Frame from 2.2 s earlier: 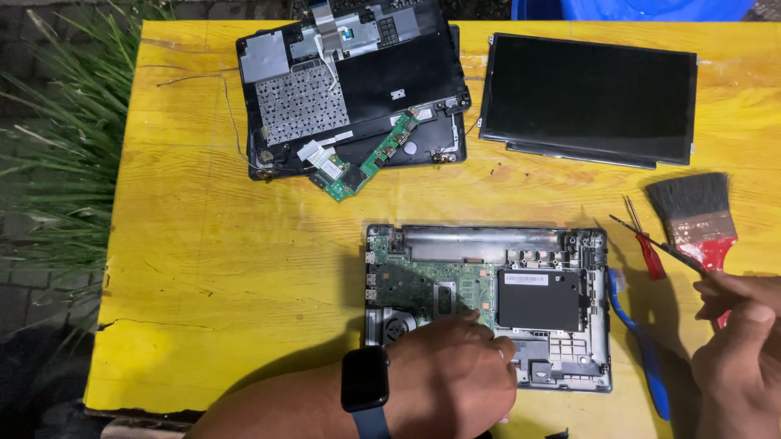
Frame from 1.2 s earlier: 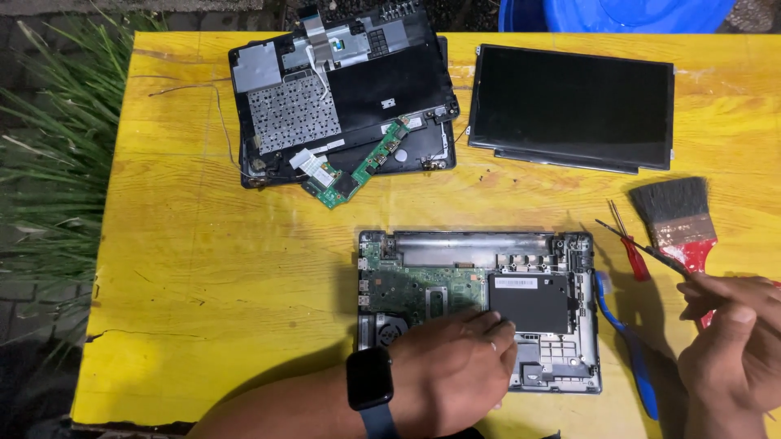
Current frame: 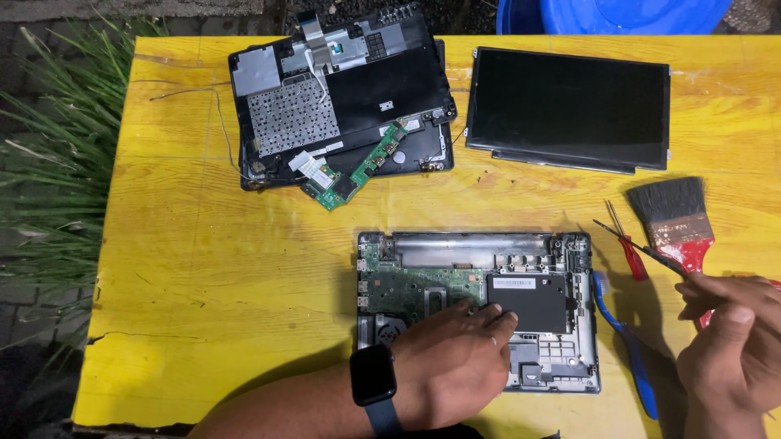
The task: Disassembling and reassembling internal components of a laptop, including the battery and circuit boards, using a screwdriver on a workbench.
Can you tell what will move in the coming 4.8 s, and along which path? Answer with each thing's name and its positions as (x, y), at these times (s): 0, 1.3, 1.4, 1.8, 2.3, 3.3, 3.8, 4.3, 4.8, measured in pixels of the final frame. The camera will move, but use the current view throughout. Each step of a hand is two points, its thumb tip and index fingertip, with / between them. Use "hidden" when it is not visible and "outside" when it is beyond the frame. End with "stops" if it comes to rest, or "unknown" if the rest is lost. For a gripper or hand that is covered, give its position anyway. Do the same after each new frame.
long red-handled screwdriver: (708, 283) (674, 327) (671, 325) (668, 331) (670, 340) (669, 327) (665, 330) (665, 328) (672, 313)
left hand: (482, 379)/(496, 359) (551, 326)/(553, 314) (550, 325)/(553, 313) (551, 326)/(558, 311) (554, 330)/(560, 316) (544, 318)/(548, 309) (546, 321)/(546, 317) (535, 314)/(545, 301) (492, 403)/(469, 412)
right hand: (741, 306)/(698, 278) (642, 330)/(616, 311) (642, 327)/(616, 310) (629, 332)/(605, 312) (622, 333)/(602, 315) (622, 319)/(603, 304) (619, 320)/(599, 307) (621, 315)/(600, 301) (633, 307)/(617, 297)

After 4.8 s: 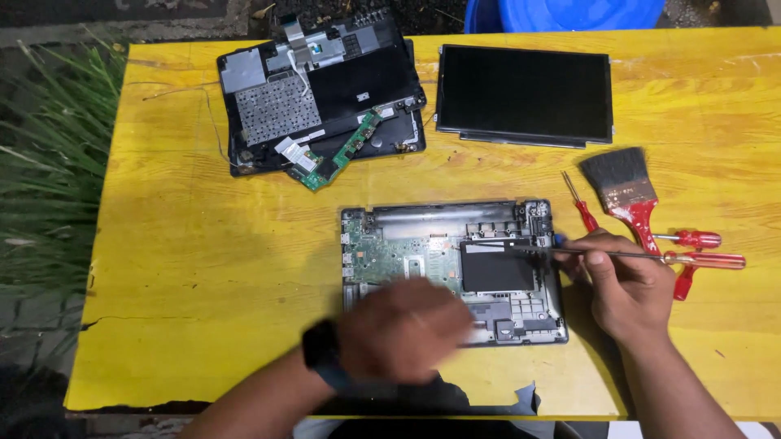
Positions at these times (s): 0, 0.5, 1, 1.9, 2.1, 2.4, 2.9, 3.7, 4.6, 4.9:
long red-handled screwdriver: (617, 254) (621, 247) (627, 255) (628, 231) (623, 232) (621, 227) (611, 243) (623, 275) (634, 221) (638, 207)
left hand: (460, 325)/(442, 341) (363, 212)/(369, 205) (368, 215)/(375, 201) (365, 212)/(373, 202) (365, 211)/(373, 202) (349, 211)/(368, 201) (391, 250)/(391, 233) (498, 269)/(503, 244) (428, 241)/(427, 235) (310, 186)/(299, 157)
right hand: (585, 253)/(572, 247) (589, 241)/(574, 248) (633, 243)/(608, 246) (616, 214)/(604, 223) (615, 214)/(607, 231) (610, 219)/(597, 225) (609, 233)/(605, 236) (579, 267)/(576, 265) (651, 222)/(624, 216) (652, 207)/(632, 197)

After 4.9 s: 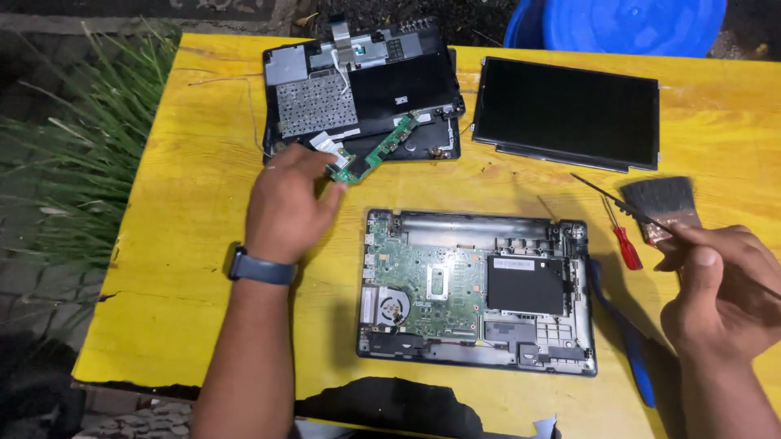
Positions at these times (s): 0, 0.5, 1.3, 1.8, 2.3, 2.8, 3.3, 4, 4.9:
long red-handled screwdriver: (688, 240) (677, 241) (663, 225) (650, 236) (671, 237) (642, 244) (642, 246) (677, 234) (696, 225)
green L-shaped circuit board: (372, 159) (371, 154) (525, 249) (546, 287) (575, 296) (565, 310) (571, 311) (542, 234) (559, 281)
left hand: (339, 186)/(331, 156) (357, 178)/(352, 152) (483, 262)/(495, 251) (522, 307)/(543, 305) (490, 307)/(502, 291) (515, 372)/(541, 309) (509, 355)/(532, 312) (513, 302)/(511, 251) (528, 342)/(533, 296)
right hand: (705, 242)/(681, 229) (687, 234)/(666, 228) (659, 248)/(648, 215) (631, 251)/(631, 214) (646, 241)/(654, 219) (611, 246)/(616, 226) (608, 244)/(612, 223) (660, 232)/(652, 215) (680, 223)/(670, 208)

